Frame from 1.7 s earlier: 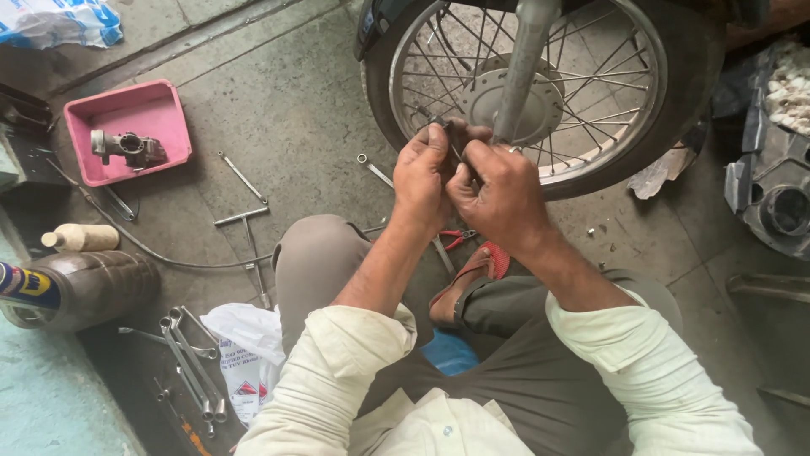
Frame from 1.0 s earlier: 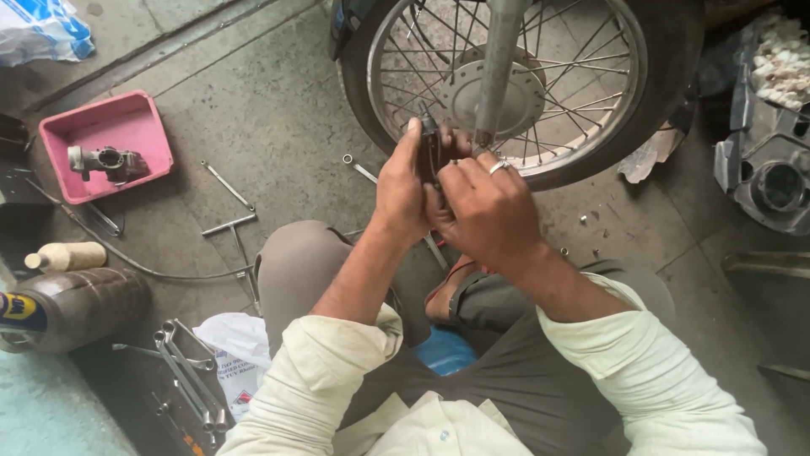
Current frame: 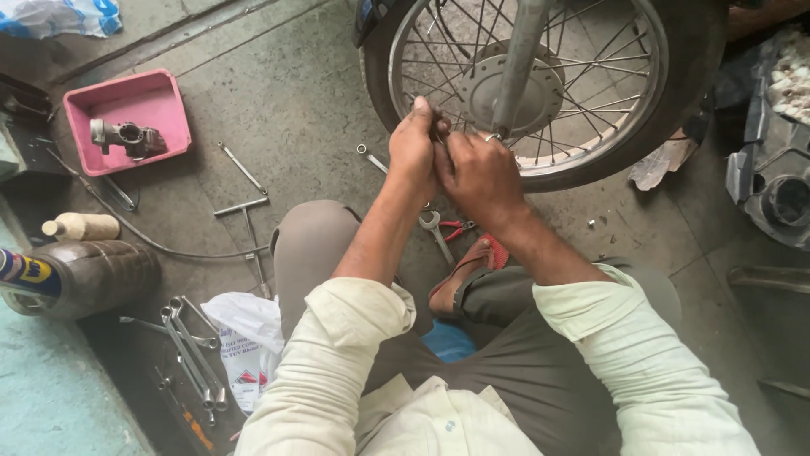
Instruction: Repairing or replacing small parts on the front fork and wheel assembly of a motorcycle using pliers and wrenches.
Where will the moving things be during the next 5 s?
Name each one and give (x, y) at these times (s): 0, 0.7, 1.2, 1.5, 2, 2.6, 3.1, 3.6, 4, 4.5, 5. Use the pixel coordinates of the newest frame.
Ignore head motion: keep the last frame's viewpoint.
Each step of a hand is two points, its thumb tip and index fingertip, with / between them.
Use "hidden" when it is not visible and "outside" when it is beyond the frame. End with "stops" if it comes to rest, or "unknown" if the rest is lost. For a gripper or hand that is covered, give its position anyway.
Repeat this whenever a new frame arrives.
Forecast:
small dark metal part: (438, 128) (362, 63) (409, 70) (441, 74) (437, 55) (416, 40) (467, 65) (487, 76) stops
red-handled pliers: (457, 228) (457, 228) (457, 228) (447, 221) (445, 199) (452, 128) (519, 133) (547, 130) (546, 130) (546, 134) (537, 136)
left hand: (419, 97)/(441, 114) (332, 25)/(349, 43) unknown
right hand: (438, 148)/(456, 155) (459, 204)/(465, 198) (465, 225)/(467, 217) (445, 234)/(454, 233) (441, 215)/(446, 224) (469, 177)/(457, 158) (492, 188)/(474, 157) (481, 173)/(489, 131) (481, 181)/(484, 124) (479, 186)/(471, 136) (478, 179)/(474, 134)

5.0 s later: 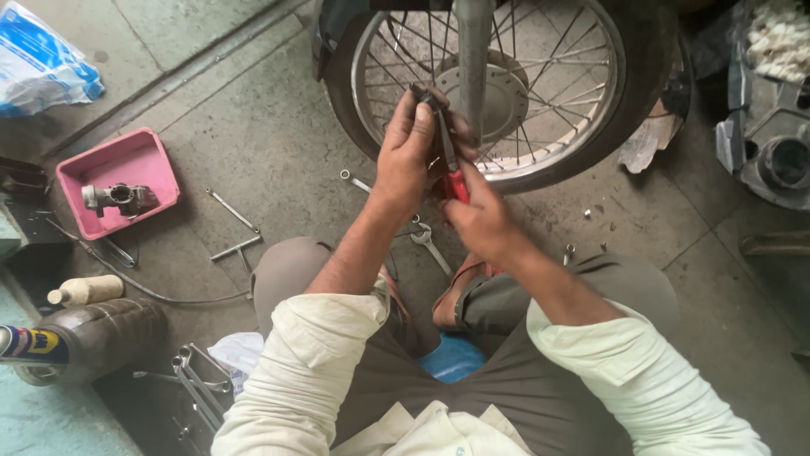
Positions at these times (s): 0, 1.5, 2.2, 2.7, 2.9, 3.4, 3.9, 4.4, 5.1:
small dark metal part: (429, 104) (467, 124) (479, 123) (491, 138) (486, 145) (472, 142) (483, 146) (485, 145) (500, 165)
red-handled pliers: (452, 170) (589, 160) (543, 158) (530, 156) (532, 167) (517, 167) (525, 157) (537, 164) (562, 192)
left hand: (423, 107)/(442, 102) (468, 136)/(475, 115) (482, 136)/(489, 125) (491, 146)/(494, 139) (483, 153)/(487, 143) (469, 154)/(476, 135) (481, 157)/(480, 145) (491, 160)/(488, 149) (500, 171)/(498, 153)
right hand: (444, 202)/(435, 159) (579, 172)/(583, 134) (524, 167)/(544, 156) (523, 171)/(535, 155) (521, 179)/(538, 170) (508, 182)/(512, 181) (547, 156)/(555, 147) (562, 161)/(581, 158) (559, 195)/(575, 188)

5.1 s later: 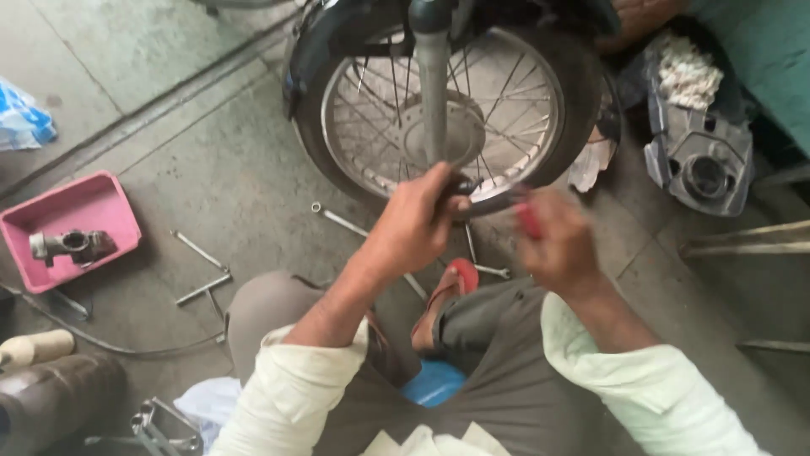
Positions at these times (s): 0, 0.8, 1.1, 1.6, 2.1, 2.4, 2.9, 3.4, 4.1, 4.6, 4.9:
small dark metal part: (461, 185) (472, 182) (473, 187) (471, 202) (470, 208) (476, 194) (470, 195) (461, 197) (412, 162) (417, 165) (421, 170)
red-handled pliers: (520, 206) (514, 213) (503, 221) (507, 226) (507, 226) (501, 224) (492, 224) (482, 224) (476, 223) (449, 233) (452, 234)
left hand: (461, 191)/(458, 174) (467, 198)/(469, 172) (461, 192)/(470, 174) (465, 188)/(473, 218) (465, 191)/(474, 223) (467, 189)/(463, 214) (466, 190)/(453, 195) (457, 182)/(444, 195) (394, 140)/(423, 152) (400, 145)/(426, 152) (406, 153)/(431, 158)
right hand: (518, 210)/(531, 202) (499, 216)/(508, 214) (481, 238)/(489, 203) (486, 228)/(489, 220) (491, 223)/(497, 211) (486, 223)/(492, 210) (481, 232)/(481, 209) (472, 235)/(476, 214) (465, 241)/(454, 210) (428, 249)/(419, 220) (428, 240)/(416, 230)

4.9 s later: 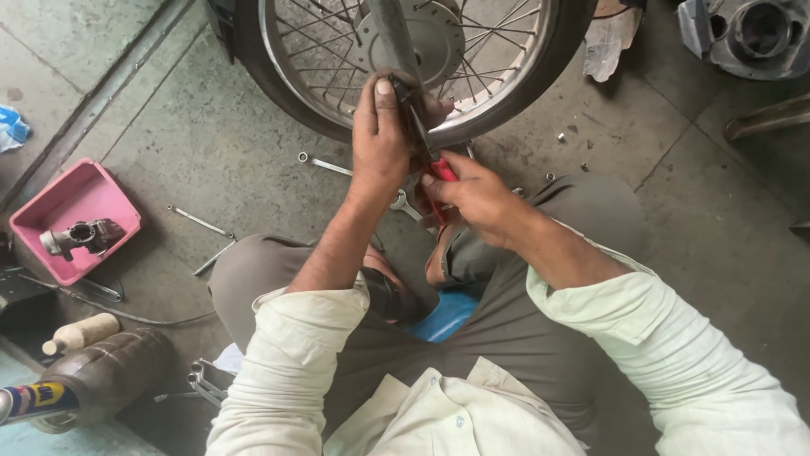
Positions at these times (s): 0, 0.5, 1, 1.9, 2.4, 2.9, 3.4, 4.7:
small dark metal part: (402, 99) (366, 96) (331, 77) (418, 95) (346, 173) (322, 222) (318, 229) (337, 228)
red-handled pliers: (434, 162) (426, 181) (409, 216) (496, 145) (534, 260) (537, 239) (570, 229) hidden
large open-end wrench: (413, 212) (413, 212) (413, 212) (413, 212) (413, 212) (413, 212) (413, 212) (312, 204)
left hand: (381, 82)/(413, 83) (315, 66)/(353, 72) (286, 50)/(336, 40) (425, 115)/(432, 71) (362, 178)/(351, 168) (326, 226)/(317, 220) (319, 229)/(312, 230) (337, 232)/(326, 240)
right hand: (426, 177)/(412, 169) (413, 198)/(415, 190) (428, 232)/(420, 201) (495, 147)/(510, 119) (523, 260)/(525, 269) (500, 254)/(516, 236) (454, 228)/(458, 207) (375, 218)/(368, 211)

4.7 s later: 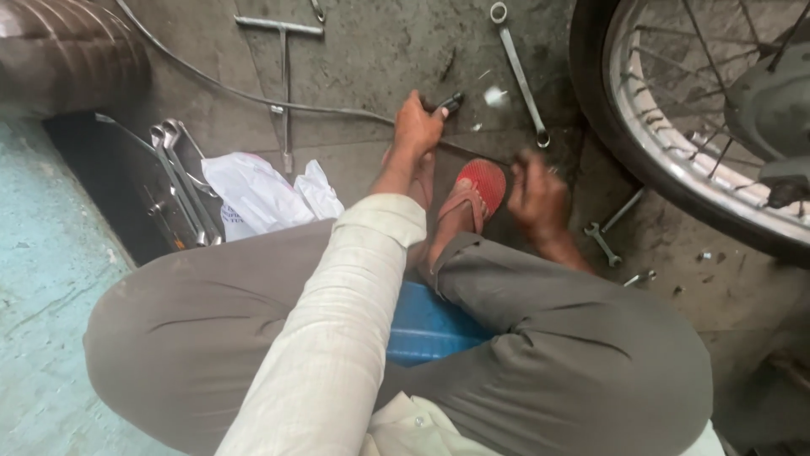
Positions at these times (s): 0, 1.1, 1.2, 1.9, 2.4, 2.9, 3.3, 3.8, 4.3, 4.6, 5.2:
small dark metal part: (448, 105) (450, 111) (450, 109) (451, 117) (450, 107) (442, 121) (435, 123) (415, 121) (443, 118) (444, 115) (447, 107)
large open-end wrench: (511, 127) (490, 131) (502, 102) (500, 136) (509, 104) (484, 136) (505, 129) (554, 171) stops
metal hammer: hidden hidden hidden hidden hidden hidden hidden hidden hidden (406, 104) (494, 110)
left hand: (445, 111)/(424, 104) (444, 114)/(424, 106) (444, 115)/(424, 108) (445, 117)/(427, 114) (443, 119)/(426, 115) (440, 122)/(422, 118) (430, 131)/(410, 126) (418, 124)/(402, 122) (439, 121)/(424, 116) (442, 118)/(430, 109) (440, 110)/(423, 105)
right hand: (518, 171)/(520, 157) (507, 161)/(514, 161) (508, 159)/(515, 157) (516, 174)/(519, 157) (514, 159)/(521, 150) (509, 165)/(515, 156) (509, 175)/(518, 163) (557, 94)/(559, 60) (498, 3)/outside (486, 61)/(499, 44) (497, 155)/(513, 135)

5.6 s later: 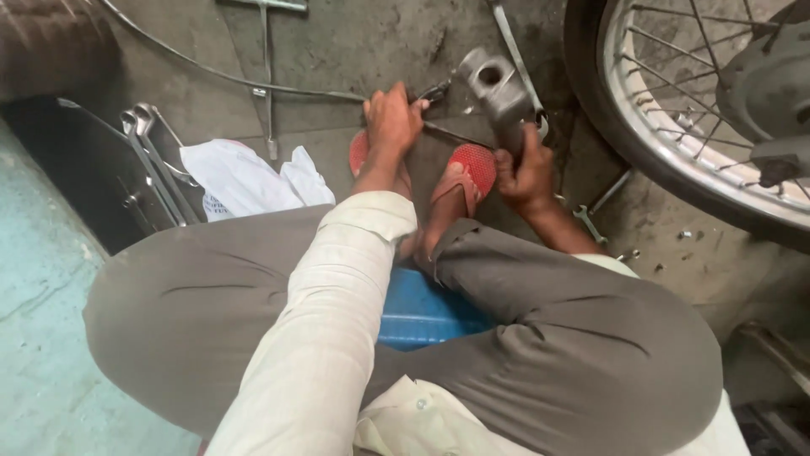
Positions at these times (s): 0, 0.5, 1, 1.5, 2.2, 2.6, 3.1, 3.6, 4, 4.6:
small dark metal part: (432, 94) (433, 99) (433, 102) (432, 104) (428, 91) (422, 76) (459, 54) (460, 65) (460, 73) (446, 91)
metal hammer: (499, 99) (477, 101) (484, 99) (468, 112) (465, 103) (468, 99) (495, 108) (503, 110) (508, 103) (475, 83)
left hand: (424, 105)/(405, 100) (426, 107)/(406, 104) (426, 109)/(406, 104) (428, 113)/(408, 110) (415, 100)/(410, 105) (432, 87)/(404, 92) (440, 87)/(423, 71) (465, 48)/(473, 24) (461, 86)/(450, 77) (450, 92)/(433, 87)
right hand: (496, 144)/(512, 130) (485, 146)/(508, 137) (484, 147)/(499, 143) (483, 152)/(505, 145) (472, 146)/(495, 146) (474, 145)/(496, 148) (493, 157)/(500, 165) (497, 158)/(503, 166) (501, 151)/(503, 154) (489, 123)/(510, 115)

